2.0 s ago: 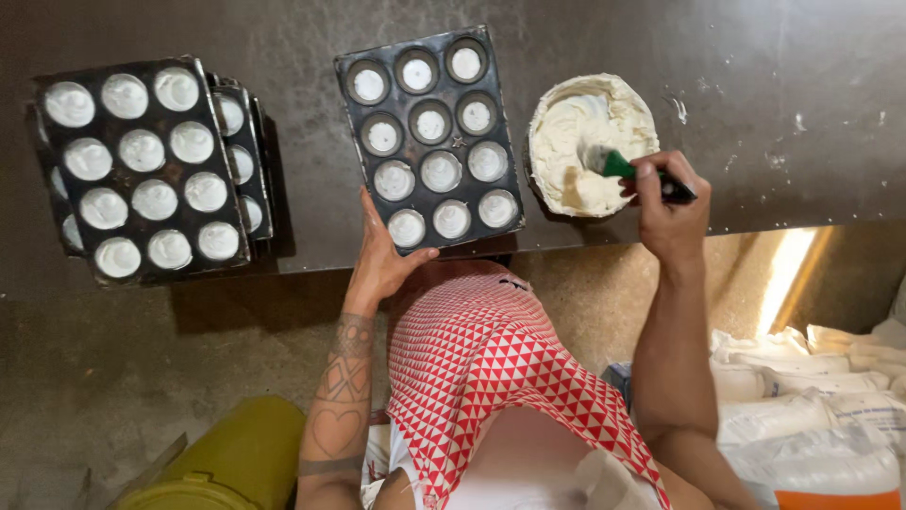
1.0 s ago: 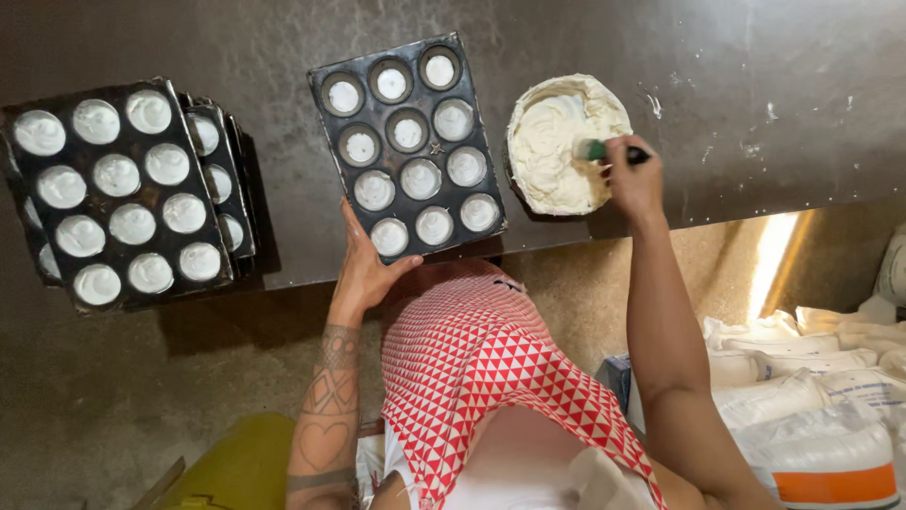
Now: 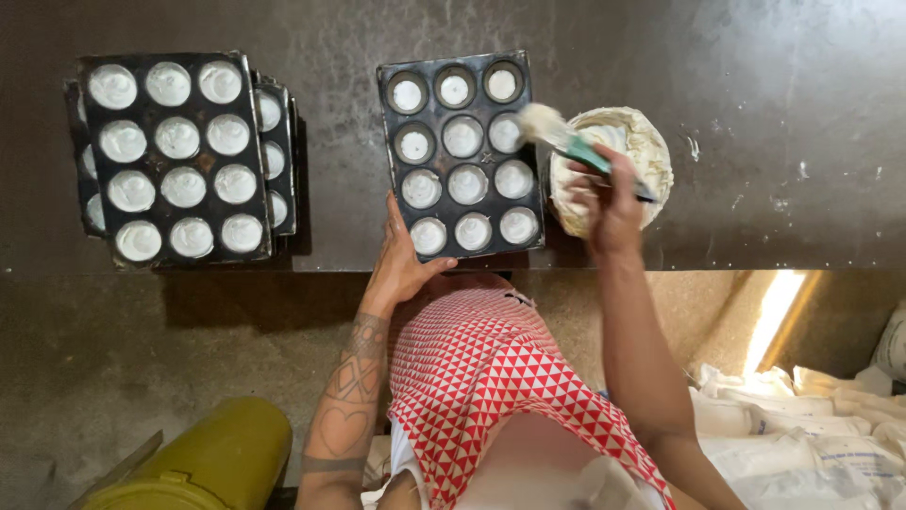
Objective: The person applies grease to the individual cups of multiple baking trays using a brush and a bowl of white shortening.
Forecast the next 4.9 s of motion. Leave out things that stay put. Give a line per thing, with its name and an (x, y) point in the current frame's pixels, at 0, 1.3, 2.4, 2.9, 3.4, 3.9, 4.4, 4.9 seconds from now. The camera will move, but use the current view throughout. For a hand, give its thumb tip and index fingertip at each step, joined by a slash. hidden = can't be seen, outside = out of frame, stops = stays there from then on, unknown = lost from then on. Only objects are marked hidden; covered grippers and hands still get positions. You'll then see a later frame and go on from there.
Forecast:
green-handled pastry brush: (580, 150) (504, 147) (511, 61) (642, 187) (510, 114) (535, 99) (646, 199) (445, 105)
right hand: (619, 161)/(594, 150) (553, 157)/(524, 148) (489, 73)/(497, 73) (667, 178)/(650, 180) (527, 145)/(515, 123) (582, 117)/(556, 103) (654, 188)/(643, 191) (470, 134)/(444, 110)

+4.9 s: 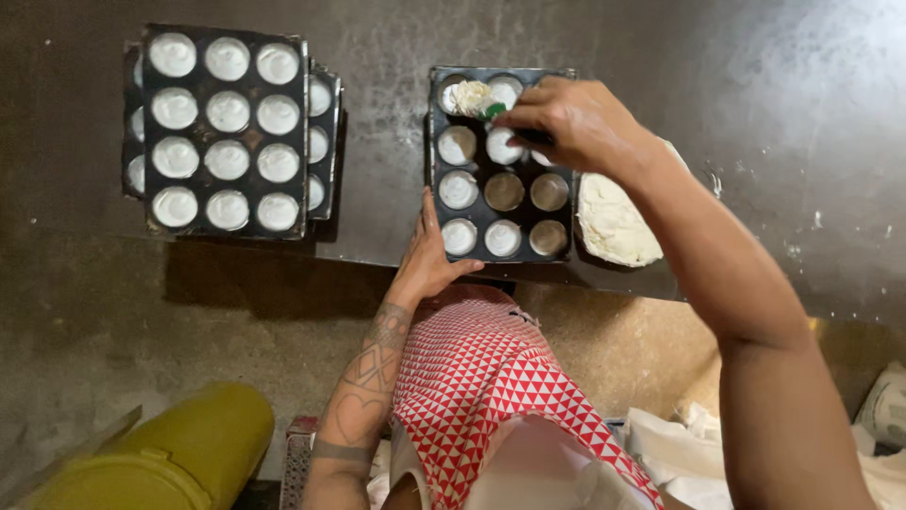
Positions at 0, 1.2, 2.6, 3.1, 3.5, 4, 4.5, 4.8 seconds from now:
green-handled pastry brush: (498, 113) (577, 209) (669, 209) (681, 228) (665, 255) (695, 229) (564, 242) (607, 244)
black twelve-cup muffin tray: (503, 166) (505, 163) (216, 122) (228, 132) stops
left hand: (480, 265)/(418, 186) (452, 239)/(426, 214) (309, 197)/(276, 193) (393, 248)/(332, 234) (491, 263)/(430, 199) (493, 266)/(428, 194) stops
right hand: (519, 144)/(497, 117) (618, 226)/(590, 209) (725, 235)/(689, 214) (731, 246)/(698, 225) (686, 249)/(670, 249) (702, 219)/(691, 223) (561, 258)/(565, 259) (657, 255)/(621, 243)

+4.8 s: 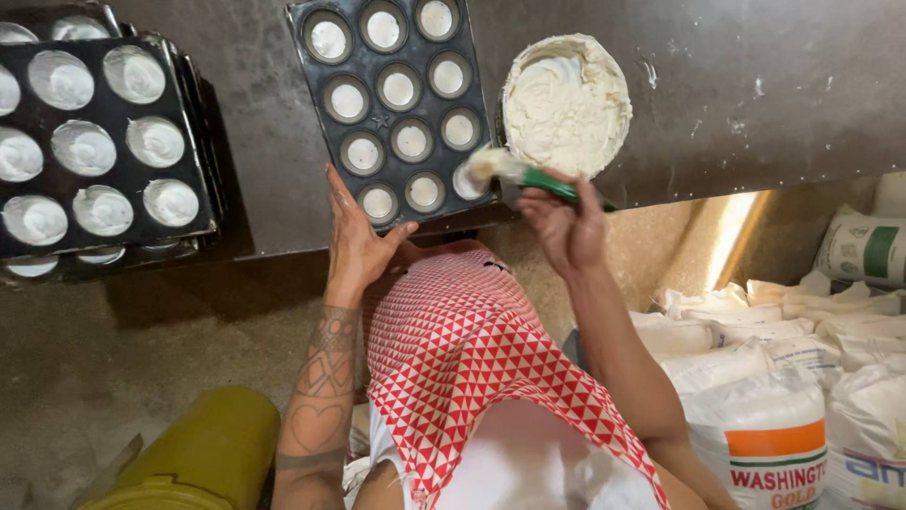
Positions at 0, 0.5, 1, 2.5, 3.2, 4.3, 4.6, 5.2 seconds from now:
green-handled pastry brush: (532, 178) (599, 141) (430, 201) (370, 215) (590, 159) (625, 144) (607, 159) (414, 121)
right hand: (586, 179)/(547, 174) (601, 126)/(604, 128) (446, 230)/(435, 219) (372, 230)/(369, 218) (613, 143)/(604, 155) (672, 139)/(645, 137) (625, 141)/(607, 153) (396, 133)/(405, 136)

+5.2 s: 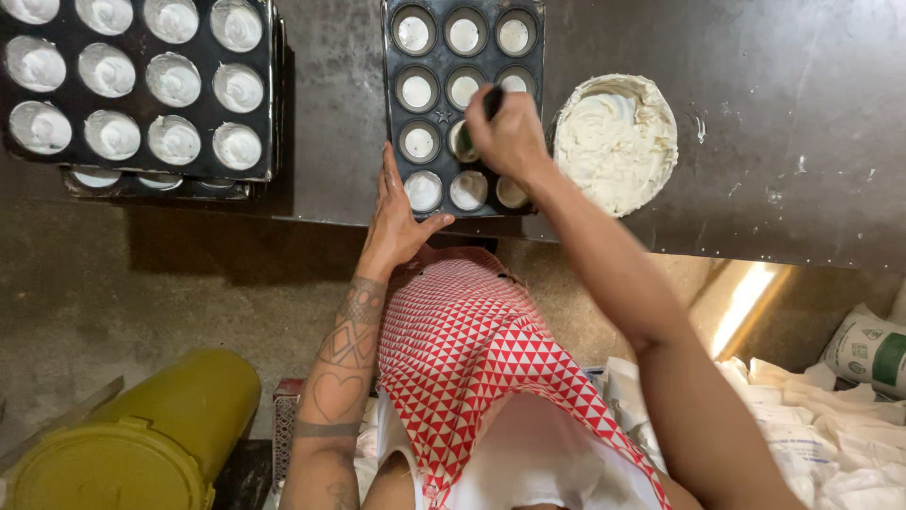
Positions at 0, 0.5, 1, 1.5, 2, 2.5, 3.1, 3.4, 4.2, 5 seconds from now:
green-handled pastry brush: (478, 120) (655, 193) (505, 174) (450, 127) (626, 196) (535, 99) (685, 163) (653, 159) (551, 103) (502, 130)
right hand: (460, 128)/(466, 133) (681, 177)/(659, 188) (531, 202)/(520, 180) (487, 98)/(463, 112) (637, 187)/(631, 199) (538, 120)/(535, 107) (708, 156)/(688, 161) (669, 150)/(659, 153) (599, 109)/(569, 102) (524, 161)/(518, 133)

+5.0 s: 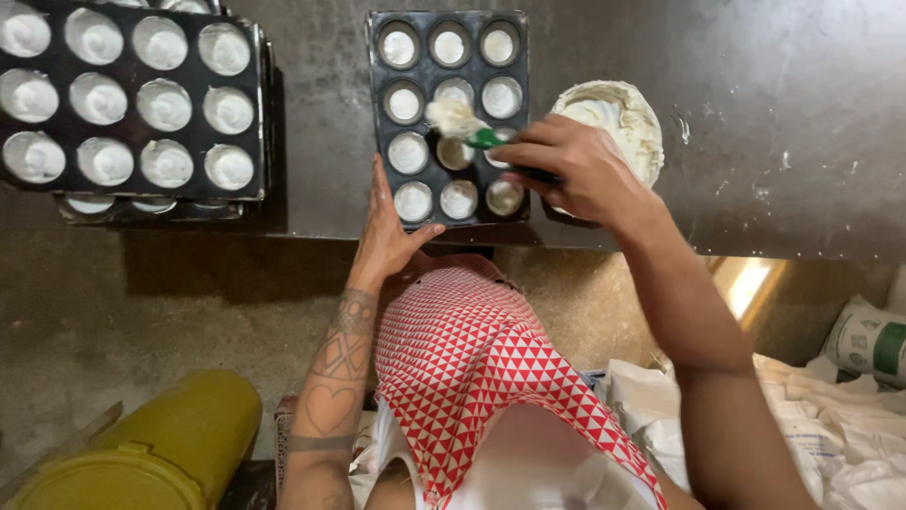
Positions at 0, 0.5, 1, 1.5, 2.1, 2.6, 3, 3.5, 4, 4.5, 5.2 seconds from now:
green-handled pastry brush: (484, 139) (436, 88) (650, 150) (532, 71) (655, 106) (645, 128) (464, 51) (628, 115) (645, 134) (398, 36) (531, 179)
left hand: (442, 229)/(370, 155) (442, 229)/(368, 156) (445, 229)/(376, 154) (442, 227)/(370, 154) (442, 232)/(373, 159) (442, 227)/(368, 155) (443, 227)/(369, 154) (442, 230)/(373, 155) (441, 226)/(371, 151) (443, 225)/(369, 153) (439, 227)/(383, 182)
right hand: (508, 168)/(500, 141) (471, 63)/(448, 76) (662, 133)/(651, 141) (545, 107)/(533, 83) (693, 119)/(668, 106) (654, 129)/(651, 127) (470, 74)/(474, 57) (674, 122)/(645, 112) (664, 130)/(655, 135) (400, 47)/(406, 41) (584, 184)/(551, 177)

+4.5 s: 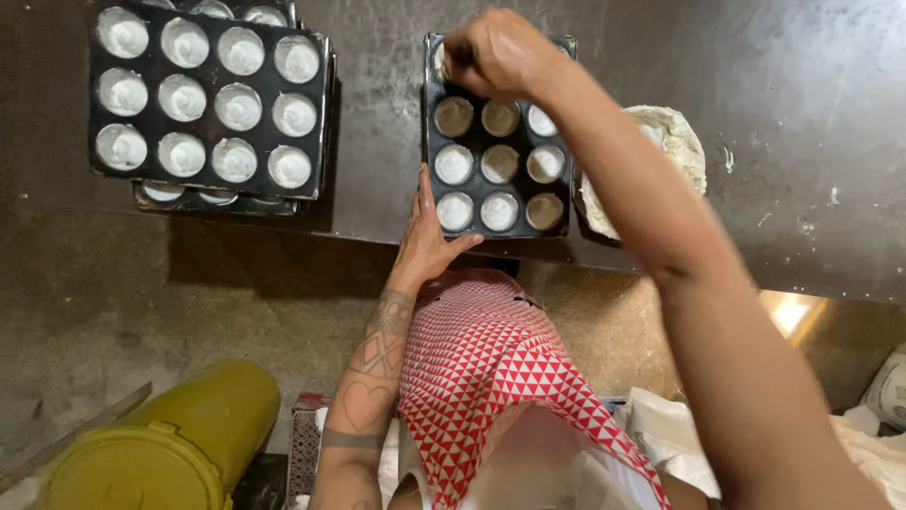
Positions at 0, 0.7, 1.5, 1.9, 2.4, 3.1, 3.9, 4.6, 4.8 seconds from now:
green-handled pastry brush: (456, 58) (570, 200) (722, 194) (648, 200) (668, 252) (672, 228) (714, 234) (559, 235) (516, 223)
dark grey twelve-cup muffin tray: (500, 139) (502, 134) (349, 119) (197, 92) (198, 103) stops
left hand: (480, 238)/(416, 165) (477, 240)/(428, 193) (257, 231)/(249, 224) (126, 193)/(124, 182) (351, 230)/(334, 216) (485, 242)/(418, 168) stops
right hand: (456, 68)/(463, 63) (623, 209)/(591, 200) (777, 225)/(740, 202) (705, 220)/(675, 201) (707, 251)/(690, 248) (666, 239)/(668, 223) (759, 243)/(728, 233) (585, 265)/(562, 244) (521, 245)/(516, 237)

